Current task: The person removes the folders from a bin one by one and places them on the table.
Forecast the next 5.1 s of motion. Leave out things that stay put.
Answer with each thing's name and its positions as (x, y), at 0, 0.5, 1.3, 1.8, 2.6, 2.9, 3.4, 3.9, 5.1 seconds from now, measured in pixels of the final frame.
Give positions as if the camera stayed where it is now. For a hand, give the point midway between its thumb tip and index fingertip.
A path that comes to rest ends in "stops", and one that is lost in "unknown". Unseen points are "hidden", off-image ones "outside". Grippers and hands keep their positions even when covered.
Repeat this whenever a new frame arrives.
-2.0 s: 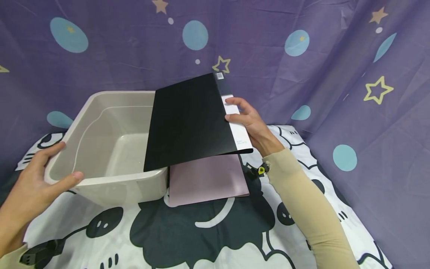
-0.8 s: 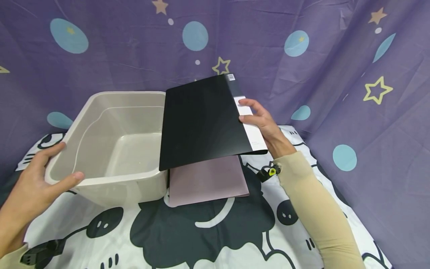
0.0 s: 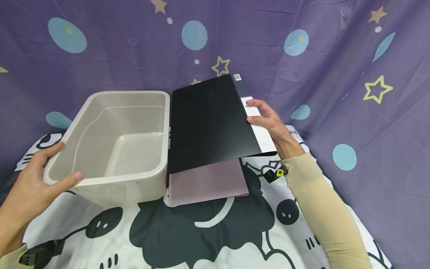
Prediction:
black folder with white label: (216, 124) (221, 127) (230, 134) (236, 139) (243, 142) (246, 143) (253, 145) (261, 145) (275, 147)
right hand: (243, 112) (247, 114) (250, 121) (255, 126) (261, 131) (263, 132) (269, 133) (277, 134) (291, 134)

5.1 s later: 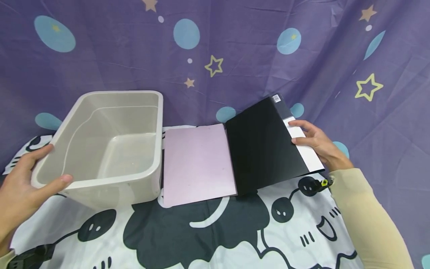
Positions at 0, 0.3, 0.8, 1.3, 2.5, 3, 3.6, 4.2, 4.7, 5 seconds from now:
black folder with white label: (269, 146) (272, 145) (272, 145) (272, 147) (272, 152) (272, 154) (271, 156) (271, 158) stops
right hand: (285, 133) (286, 133) (284, 132) (283, 133) (287, 142) (287, 145) (287, 148) (286, 152) stops

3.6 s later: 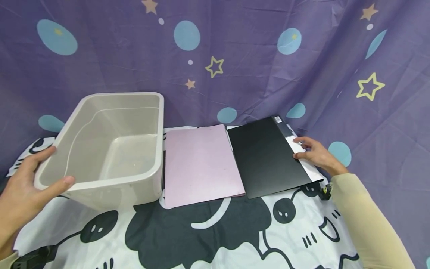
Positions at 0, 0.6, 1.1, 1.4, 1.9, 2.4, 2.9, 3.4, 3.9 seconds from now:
right hand: (289, 148) (288, 152) (286, 155) (287, 156) (286, 157) (286, 158) (286, 158) (286, 158) (286, 153)

